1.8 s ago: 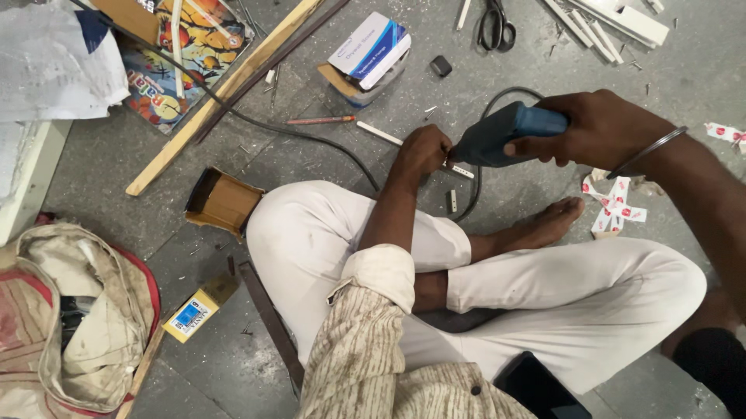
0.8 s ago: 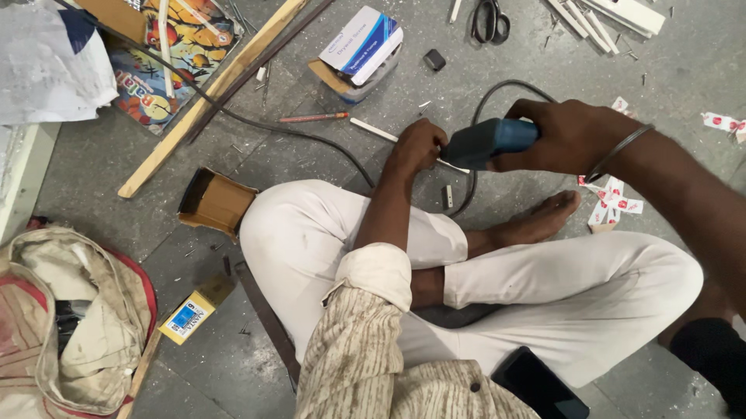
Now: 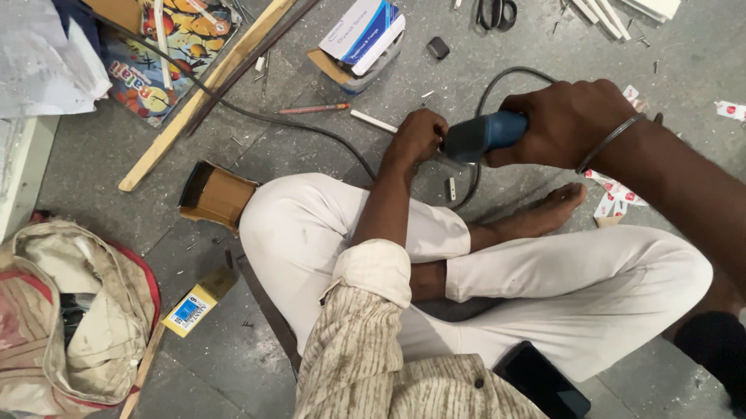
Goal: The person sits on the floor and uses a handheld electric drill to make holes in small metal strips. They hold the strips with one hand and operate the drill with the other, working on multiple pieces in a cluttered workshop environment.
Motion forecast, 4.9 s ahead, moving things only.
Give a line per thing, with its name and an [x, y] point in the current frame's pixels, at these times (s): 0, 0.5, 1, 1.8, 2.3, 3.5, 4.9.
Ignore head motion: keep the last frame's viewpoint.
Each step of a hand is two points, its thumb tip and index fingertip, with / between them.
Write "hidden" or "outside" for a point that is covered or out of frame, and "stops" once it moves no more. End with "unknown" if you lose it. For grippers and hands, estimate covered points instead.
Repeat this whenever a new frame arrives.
blue electric drill: [483, 135] [477, 134] [483, 129] [487, 124] [488, 120] [481, 124] [486, 127]
right hand: [490, 165]/[513, 120] [482, 165]/[511, 121] [487, 156]/[517, 123] [489, 149]/[520, 126] [495, 144]/[523, 119] [482, 154]/[506, 123] [492, 157]/[511, 116]

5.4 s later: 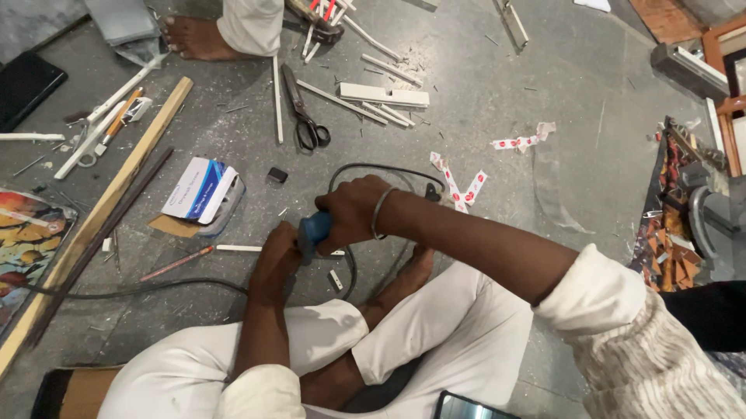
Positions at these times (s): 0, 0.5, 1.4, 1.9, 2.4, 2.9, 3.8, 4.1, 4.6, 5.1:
long white strip with drilled holes: [280, 250] [271, 257] [282, 259] [283, 259] [284, 260] [281, 261] [283, 265] [284, 256] [286, 256] [280, 258]

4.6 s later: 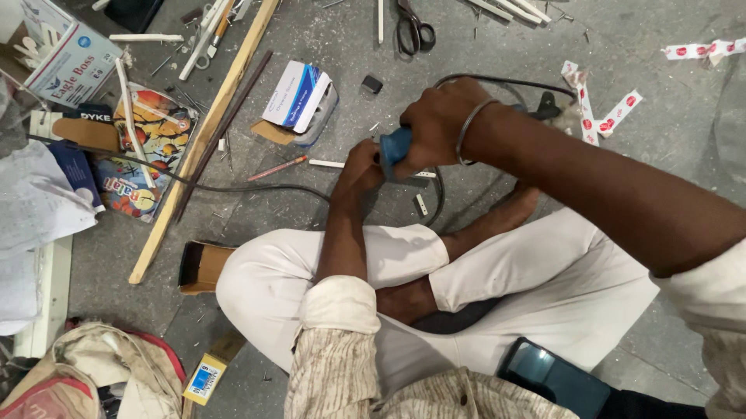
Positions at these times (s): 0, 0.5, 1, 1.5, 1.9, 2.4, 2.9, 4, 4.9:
left hand: [390, 169]/[387, 161] [381, 166]/[382, 167] [389, 169]/[388, 166] [389, 173]/[387, 167] [388, 170]/[385, 165] [387, 176]/[385, 167] [385, 165]/[385, 167] [370, 167]/[370, 159] [371, 165]/[371, 159]
right hand: [401, 176]/[425, 137] [405, 165]/[432, 135] [402, 168]/[417, 127] [400, 162]/[422, 132] [399, 162]/[420, 131] [400, 168]/[413, 131] [394, 168]/[423, 143] [395, 177]/[407, 131] [390, 173]/[412, 133]

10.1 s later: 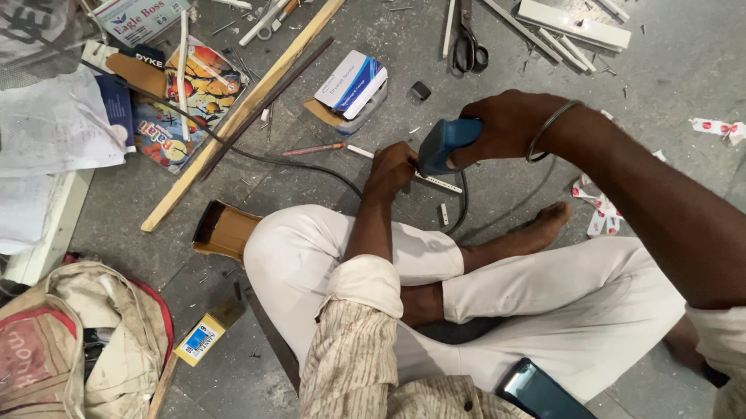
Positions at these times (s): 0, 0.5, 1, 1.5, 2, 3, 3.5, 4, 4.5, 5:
left hand: [411, 165]/[416, 163] [410, 167]/[419, 162] [406, 168]/[415, 159] [412, 168]/[419, 158] [415, 167]/[418, 159] [407, 180]/[417, 171] [414, 163]/[413, 163] [418, 173]/[414, 168] [420, 169]/[415, 169] [411, 172]/[419, 167]
right hand: [457, 170]/[469, 130] [458, 169]/[468, 135] [452, 173]/[461, 138] [446, 178]/[460, 138] [437, 178]/[469, 146] [456, 168]/[466, 133] [456, 160]/[475, 137] [455, 163]/[471, 131] [457, 158]/[473, 131] [455, 170]/[463, 131]

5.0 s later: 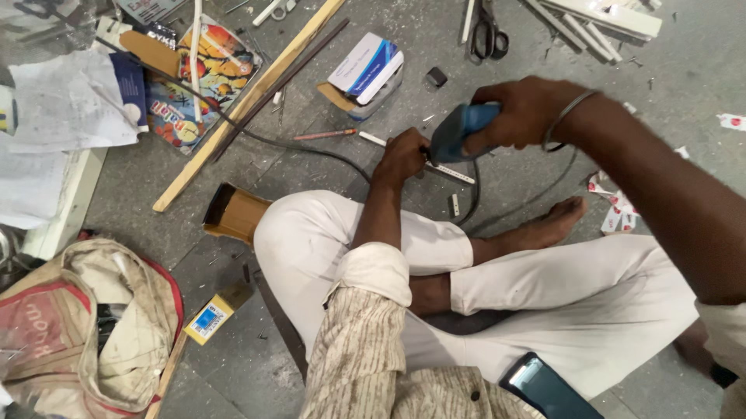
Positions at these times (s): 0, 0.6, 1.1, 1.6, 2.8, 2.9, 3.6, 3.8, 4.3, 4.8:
right hand: [468, 155]/[479, 114] [463, 166]/[473, 128] [457, 165]/[473, 122] [461, 161]/[479, 128] [470, 145]/[483, 108] [470, 146]/[484, 108] [469, 148]/[485, 111] [472, 146]/[484, 107] [470, 151]/[480, 106] [466, 163]/[472, 123]

